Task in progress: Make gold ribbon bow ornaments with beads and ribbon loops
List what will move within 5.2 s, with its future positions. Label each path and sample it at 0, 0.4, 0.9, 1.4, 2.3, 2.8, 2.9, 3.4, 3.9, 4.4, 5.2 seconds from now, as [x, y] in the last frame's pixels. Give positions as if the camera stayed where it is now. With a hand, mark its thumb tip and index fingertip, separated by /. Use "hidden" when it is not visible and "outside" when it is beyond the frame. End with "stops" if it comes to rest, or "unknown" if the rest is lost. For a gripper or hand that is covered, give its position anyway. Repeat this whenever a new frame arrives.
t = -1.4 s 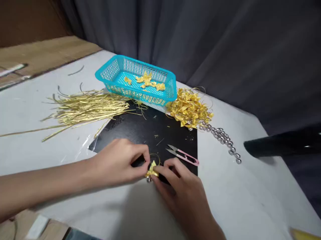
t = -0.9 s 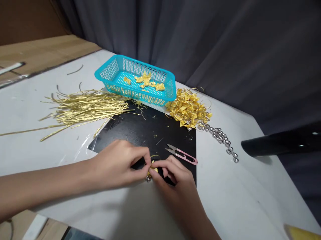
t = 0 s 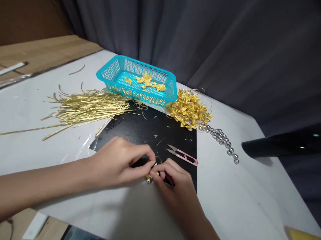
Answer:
pink thread snips: [183, 155] [183, 155] [183, 155] [181, 156] [177, 172] [177, 175] [177, 175] [171, 181] stops
left hand: [149, 160]/[152, 162] [149, 167]/[146, 170] [148, 167]/[143, 175] [151, 164]/[149, 171] [151, 162]/[152, 169] [154, 165]/[152, 172] [154, 165]/[151, 172] [154, 169]/[151, 176] [155, 168]/[152, 175] stops
right hand: [156, 170]/[152, 178] [156, 171]/[151, 177] [154, 174]/[150, 179] [184, 159]/[183, 158] [174, 176]/[171, 169] [172, 177]/[170, 176] [172, 178]/[170, 178] [169, 182]/[168, 180] stops

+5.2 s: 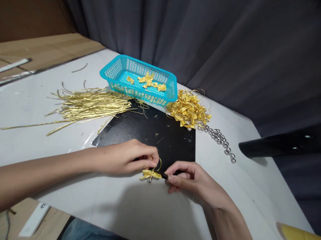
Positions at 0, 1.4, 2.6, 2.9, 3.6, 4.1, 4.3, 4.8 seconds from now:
gold bow ornament with bead and loop: [151, 174] [151, 173] [148, 175] [147, 171] [138, 170] stops
pink thread snips: [168, 177] [167, 176] [165, 176] [178, 171] [183, 157] [181, 157] [184, 158] [182, 161]
left hand: [156, 163]/[153, 170] [156, 163]/[154, 170] [155, 164]/[153, 170] [155, 161]/[153, 167] [136, 99]/[135, 101] [144, 101]/[142, 104] [144, 97]/[142, 101] [141, 193]/[145, 180]
right hand: [168, 178]/[166, 177] [168, 178]/[165, 175] [166, 177]/[164, 176] [175, 176]/[172, 172] [179, 156]/[178, 152] [178, 157]/[177, 157] [182, 158]/[181, 158] [182, 162]/[181, 164]

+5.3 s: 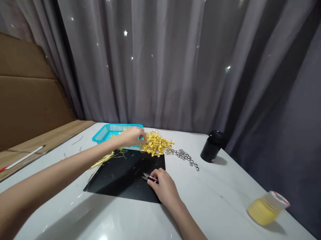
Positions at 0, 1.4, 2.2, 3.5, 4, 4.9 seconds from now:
left hand: [146, 142]/[144, 143] [125, 135]/[124, 133] [138, 132]/[138, 130] [138, 136]/[138, 134] stops
right hand: [152, 181]/[150, 179] [141, 191]/[140, 184] [141, 191]/[140, 184] [149, 167]/[149, 164] [147, 169]/[148, 165] [145, 169]/[146, 167]

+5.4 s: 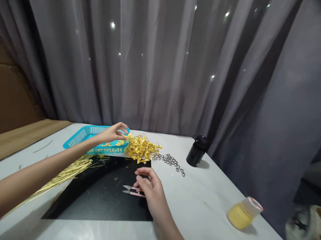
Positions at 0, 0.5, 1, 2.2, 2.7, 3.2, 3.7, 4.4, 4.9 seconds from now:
plain gold ribbon bow: [129, 137] [119, 211] [113, 231] outside outside outside outside outside outside
left hand: [128, 138]/[128, 130] [119, 211]/[120, 199] [109, 237]/[113, 228] outside outside outside/[93, 237] outside/[95, 239] outside outside
right hand: [137, 174]/[138, 172] [121, 206]/[121, 205] [113, 236]/[114, 231] outside outside outside [107, 239]/outside [107, 239]/outside outside

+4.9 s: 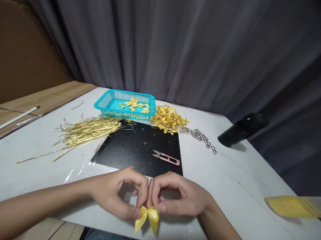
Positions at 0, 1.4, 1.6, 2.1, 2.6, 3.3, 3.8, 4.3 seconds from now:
pink thread snips: [167, 158] [164, 160] [166, 156] [159, 160] [164, 157] [162, 160] [159, 162] [158, 162]
plain gold ribbon bow: [147, 217] [145, 157] [144, 155] [140, 147] [144, 154] stops
left hand: [142, 220]/[132, 209] [150, 159]/[146, 162] [149, 157]/[144, 162] [146, 147]/[143, 152] [149, 155]/[144, 163] [144, 153]/[143, 158] [143, 155]/[141, 160] [143, 155]/[140, 160]
right hand: [156, 212]/[159, 214] [165, 161]/[166, 162] [169, 154]/[164, 156] [159, 161]/[154, 156] [162, 157]/[161, 156] [157, 163]/[158, 159] [156, 165]/[156, 162] [154, 168]/[156, 165]

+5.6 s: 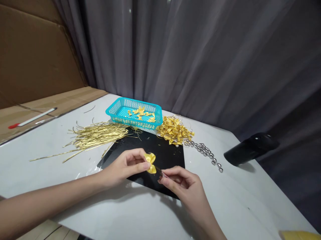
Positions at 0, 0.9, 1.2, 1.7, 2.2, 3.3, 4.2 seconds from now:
pink thread snips: [164, 174] [163, 174] [164, 174] [164, 174] [164, 174] [164, 174] [173, 175]
plain gold ribbon bow: [150, 163] [150, 162] [150, 162] [151, 162] [150, 162] [150, 162] [154, 175]
left hand: [152, 164]/[146, 167] [152, 163]/[146, 166] [152, 163]/[146, 166] [152, 163]/[146, 165] [153, 163]/[146, 165] [152, 163]/[145, 166] [156, 177]/[149, 178]
right hand: [161, 178]/[162, 176] [161, 177]/[162, 177] [162, 176]/[163, 177] [161, 177]/[162, 176] [162, 177]/[162, 176] [161, 177]/[162, 177] [159, 174]/[157, 181]

